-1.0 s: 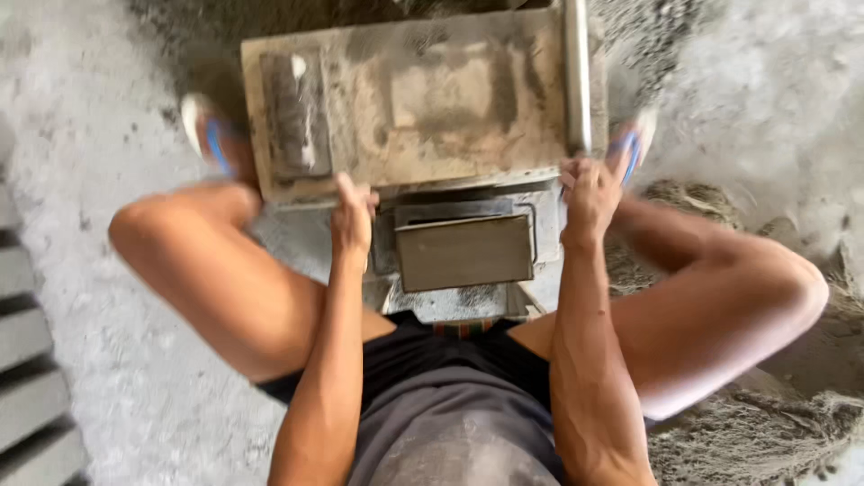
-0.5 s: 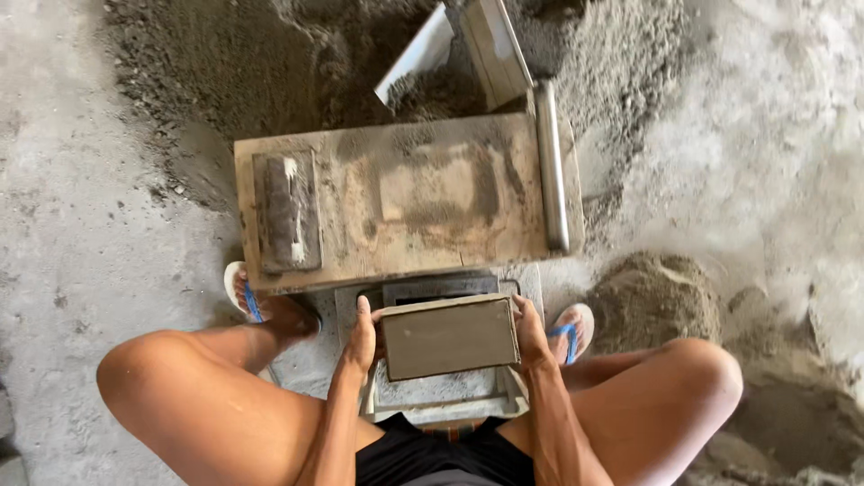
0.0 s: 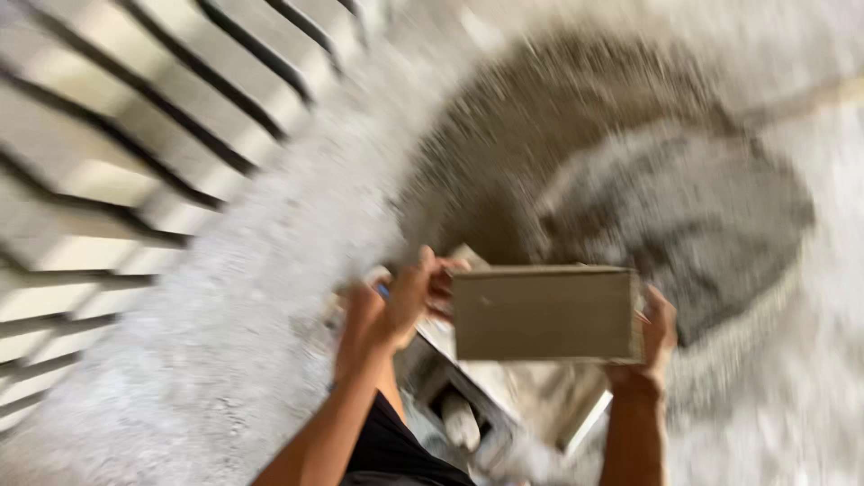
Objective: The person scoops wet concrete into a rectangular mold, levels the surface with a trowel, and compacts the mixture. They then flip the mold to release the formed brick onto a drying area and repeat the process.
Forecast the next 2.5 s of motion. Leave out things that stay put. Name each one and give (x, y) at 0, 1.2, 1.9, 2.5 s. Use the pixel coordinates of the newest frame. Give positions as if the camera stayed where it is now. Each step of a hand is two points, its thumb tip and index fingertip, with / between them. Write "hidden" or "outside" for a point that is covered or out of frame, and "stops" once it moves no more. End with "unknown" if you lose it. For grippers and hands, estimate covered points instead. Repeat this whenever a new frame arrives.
wet concrete brick on a thin board: (545, 315) outside (120, 202) (212, 222)
left hand: (430, 266)/(470, 282) outside (96, 218)/(117, 215) (123, 212)/(144, 215)
right hand: (644, 309)/(634, 309) outside (143, 184)/(139, 190) (276, 222)/(288, 221)

